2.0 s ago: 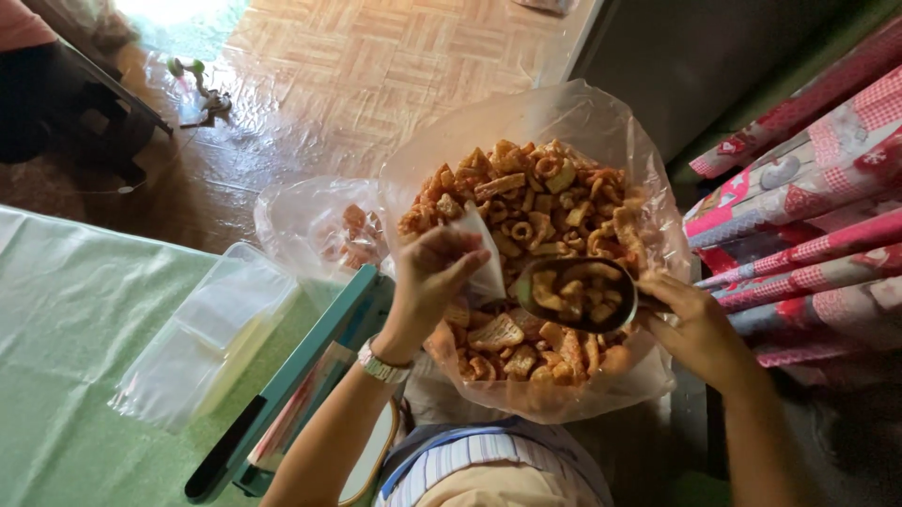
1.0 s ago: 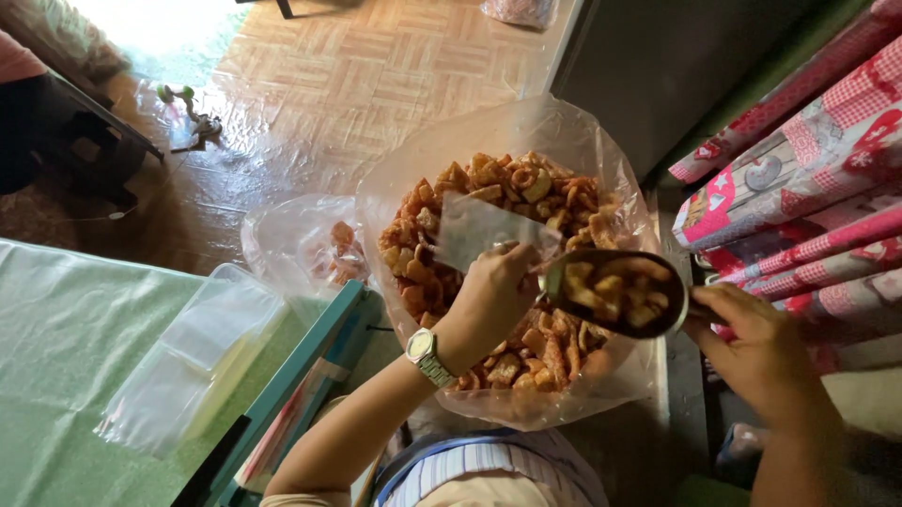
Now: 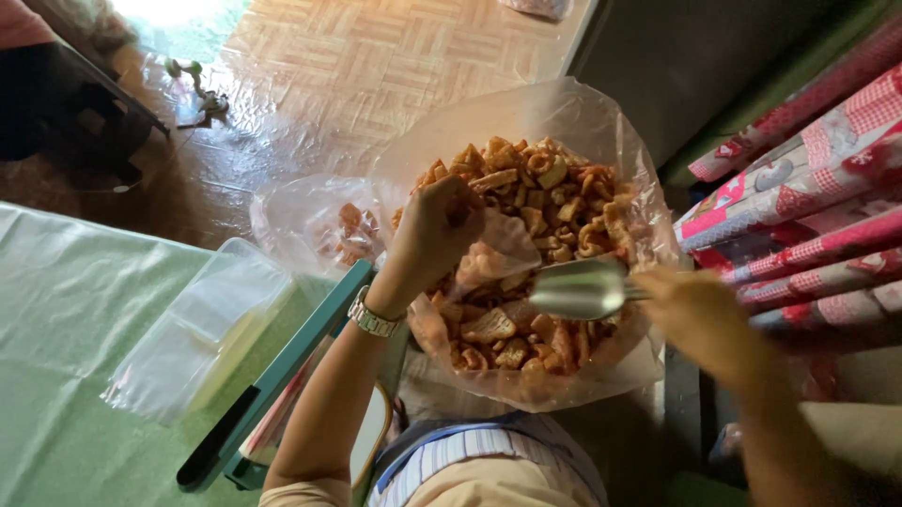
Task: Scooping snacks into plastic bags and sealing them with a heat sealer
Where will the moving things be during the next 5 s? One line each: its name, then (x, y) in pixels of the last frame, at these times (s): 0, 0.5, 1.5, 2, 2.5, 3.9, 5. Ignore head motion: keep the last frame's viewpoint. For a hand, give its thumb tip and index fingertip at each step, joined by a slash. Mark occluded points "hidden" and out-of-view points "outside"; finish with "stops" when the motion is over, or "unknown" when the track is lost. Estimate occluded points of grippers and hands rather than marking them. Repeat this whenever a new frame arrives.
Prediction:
metal scoop: (584, 290) (531, 278) stops
small clear plastic bag: (493, 253) (512, 256) (483, 229) (503, 238) (506, 256) (521, 308) (327, 406)
yellow snack piece: hidden hidden hidden (590, 162) (516, 255) (495, 309) hidden
left hand: (474, 217)/(476, 220) (516, 221)/(491, 170) (500, 327)/(505, 250) (499, 319)/(508, 241) (511, 304)/(495, 228) (454, 332)/(438, 236) (346, 443)/(282, 410)
right hand: (651, 304)/(636, 294) (533, 275)/(530, 257) (541, 235)/(531, 227) (612, 164)/(612, 142) (531, 256)/(523, 252) (498, 363)/(561, 265) (342, 428)/(338, 360)

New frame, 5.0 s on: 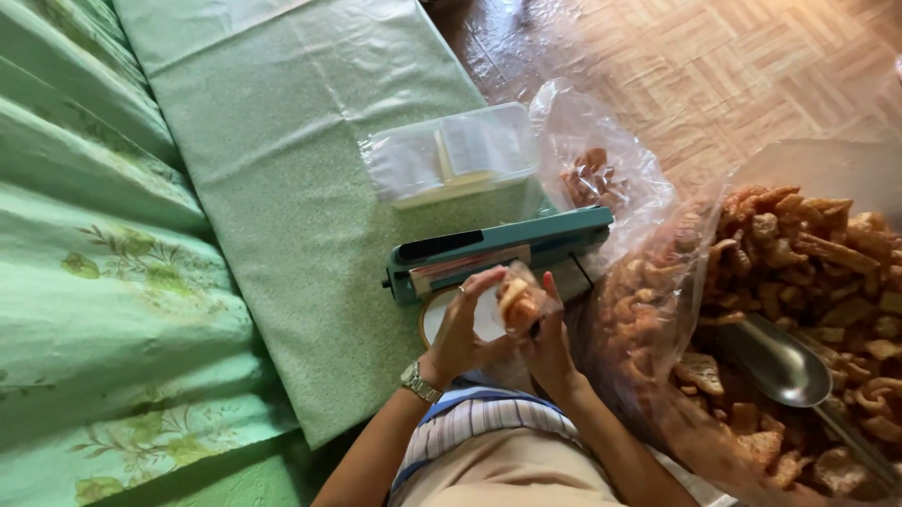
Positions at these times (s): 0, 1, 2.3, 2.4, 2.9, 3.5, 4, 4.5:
small clear plastic bag: (519, 300) (511, 295) (499, 295) (499, 291) (502, 296) (481, 322) (464, 293) (462, 290)
left hand: (521, 341)/(498, 273) (500, 342)/(479, 286) (486, 304)/(489, 281) (492, 296)/(490, 280) (501, 289)/(502, 286) (451, 285)/(437, 294) (431, 264)/(420, 259) (436, 268)/(444, 256)
right hand: (505, 324)/(546, 274) (554, 298)/(519, 273) (504, 302)/(511, 276) (506, 294)/(510, 272) (518, 291)/(513, 280) (486, 274)/(497, 284) (473, 245)/(473, 248) (485, 275)/(475, 261)

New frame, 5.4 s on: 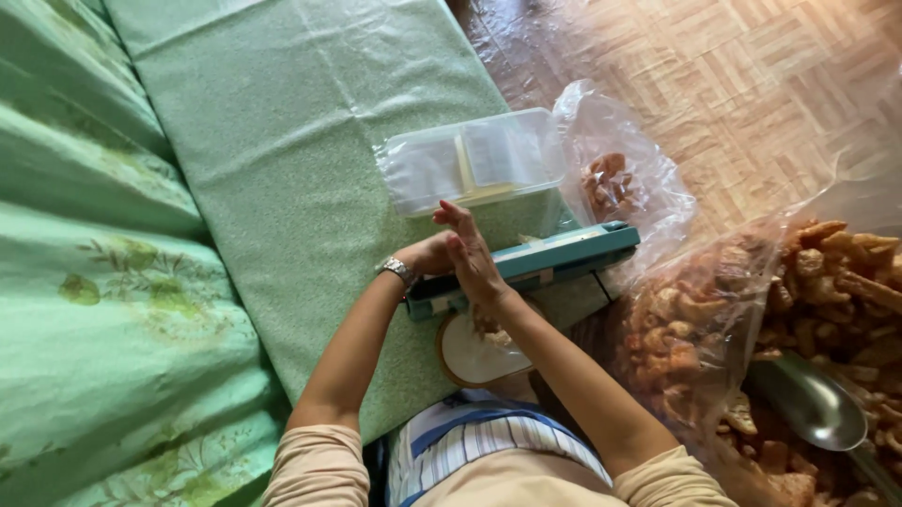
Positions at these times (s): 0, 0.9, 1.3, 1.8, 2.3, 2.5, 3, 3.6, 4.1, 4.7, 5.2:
small clear plastic bag: (489, 328) (489, 328) (489, 328) (505, 319) (506, 326) (505, 324) (495, 325) (492, 318) (490, 313) (580, 362) (656, 425)
teal heat sealer: (524, 263) (529, 256) (527, 258) (530, 260) (528, 261) (527, 259) (528, 258) (534, 266) (526, 255) (553, 268) (553, 268)
left hand: (463, 257)/(467, 254) (458, 245)/(449, 242) (444, 217)/(437, 229) (449, 220)/(440, 240) (455, 222)/(442, 250) (457, 220)/(442, 249) (457, 224)/(445, 245) (482, 235)/(457, 244) (463, 288)/(451, 268) (576, 385)/(568, 336) (689, 463)/(676, 394)
right hand: (452, 240)/(442, 201) (465, 238)/(448, 201) (514, 304)/(520, 292) (478, 314)/(492, 319) (478, 311)/(489, 320) (475, 310)/(484, 319) (480, 308)/(487, 314) (480, 298)/(490, 294) (488, 308)/(493, 307) (573, 389)/(580, 345) (626, 436)/(656, 380)

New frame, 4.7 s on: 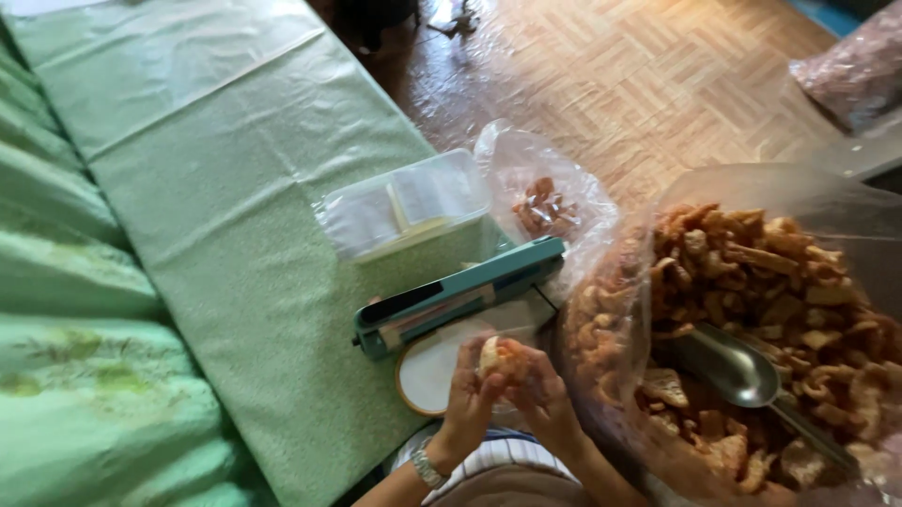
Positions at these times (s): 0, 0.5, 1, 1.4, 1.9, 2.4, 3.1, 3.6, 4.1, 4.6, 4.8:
metal scoop: (733, 368) (733, 368) (733, 368) (733, 368) (730, 364) (764, 370) (740, 356) (698, 347) (681, 372) (682, 383) (664, 366)
small clear plastic bag: (499, 359) (556, 400) (581, 206) hidden hidden hidden hidden hidden hidden hidden hidden
small clear plastic bag: hidden hidden hidden hidden (427, 187) (595, 223) (593, 362) (574, 371) (572, 362) hidden hidden
left hand: (497, 381)/(493, 340) (578, 424)/(563, 365) (553, 118)/(502, 74) (421, 207)/(429, 201) (412, 186)/(407, 185) (587, 223)/(586, 202) (591, 343)/(582, 345) (574, 353)/(568, 348) (557, 351)/(562, 355) (624, 403)/(646, 401) (608, 411)/(603, 414)
right hand: (508, 389)/(511, 348) (552, 421)/(575, 365) (556, 426)/(541, 378) (595, 477)/(577, 446) (805, 426)/(818, 394) (842, 412)/(837, 409) (820, 394)/(799, 366) (791, 389)/(750, 351) (739, 393)/(722, 368) (744, 397)/(726, 369) (750, 386)/(718, 366)

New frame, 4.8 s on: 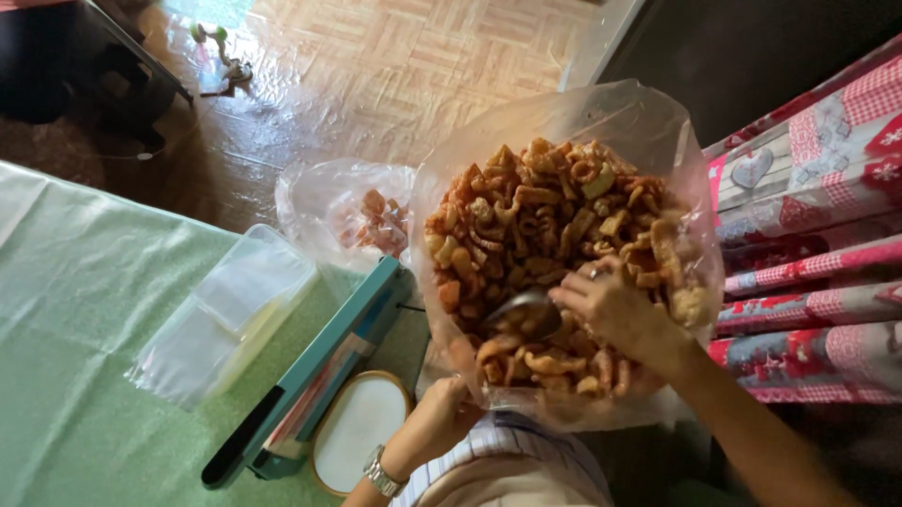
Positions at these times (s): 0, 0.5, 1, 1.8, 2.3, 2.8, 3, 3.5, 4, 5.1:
metal scoop: (526, 315) (545, 311) (561, 286) (609, 299) (621, 296) (629, 300) (661, 315) (594, 316) (644, 406) (644, 406)
small clear plastic bag: hidden hidden (412, 370) (489, 235) (505, 234) (514, 240) (573, 276) (528, 247) (556, 255) (576, 282)
left hand: (482, 403)/(478, 409) (498, 414)/(508, 406) (402, 364)/(404, 365) (511, 250)/(517, 245) (510, 255)/(520, 253) (556, 251)/(555, 261) (561, 257)/(568, 243) (544, 206)/(538, 197) (582, 209)/(558, 171) (541, 309)/(566, 237)
right hand: (587, 296)/(556, 295) (592, 317)/(570, 297) (614, 307)/(597, 276) (648, 322)/(636, 301) (654, 332)/(654, 303) (675, 315)/(654, 286) (682, 308)/(672, 294) (640, 312)/(634, 298) (590, 268)/(592, 259) (608, 293)/(596, 271)

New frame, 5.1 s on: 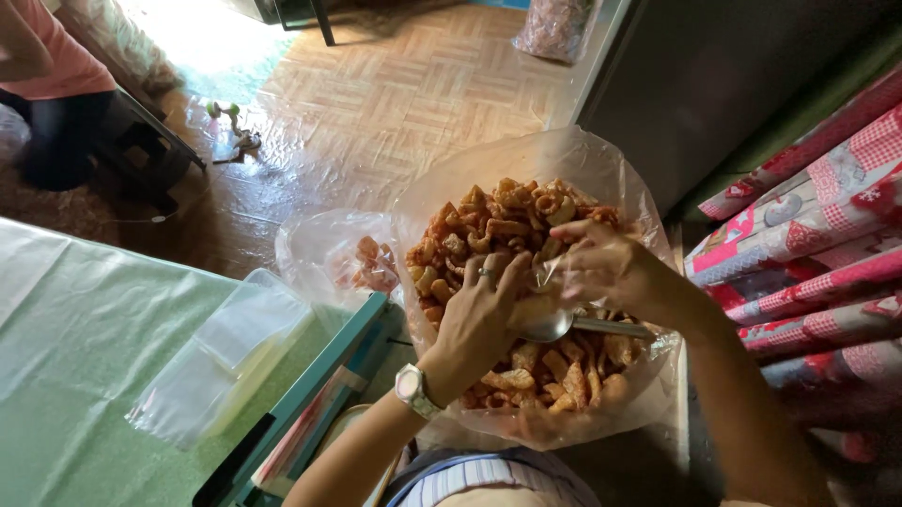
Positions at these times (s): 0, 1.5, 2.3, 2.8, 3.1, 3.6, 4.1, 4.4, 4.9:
small clear plastic bag: (538, 299) (524, 299) (528, 272) (545, 295) (547, 312) (553, 325) (555, 307) (560, 303) (532, 290)
left hand: (512, 327)/(526, 258) (506, 324)/(510, 251) (501, 312)/(515, 250) (504, 367)/(504, 278) (534, 379)/(510, 286) (562, 390)/(499, 285) (556, 335)/(513, 272) (551, 343)/(514, 269) (563, 366)/(507, 269)
right hand: (565, 306)/(554, 287) (546, 329)/(523, 299) (512, 345)/(569, 242) (539, 351)/(549, 273) (588, 355)/(564, 307) (616, 363)/(577, 280) (551, 344)/(572, 303) (573, 370)/(579, 323) (675, 382)/(625, 268)

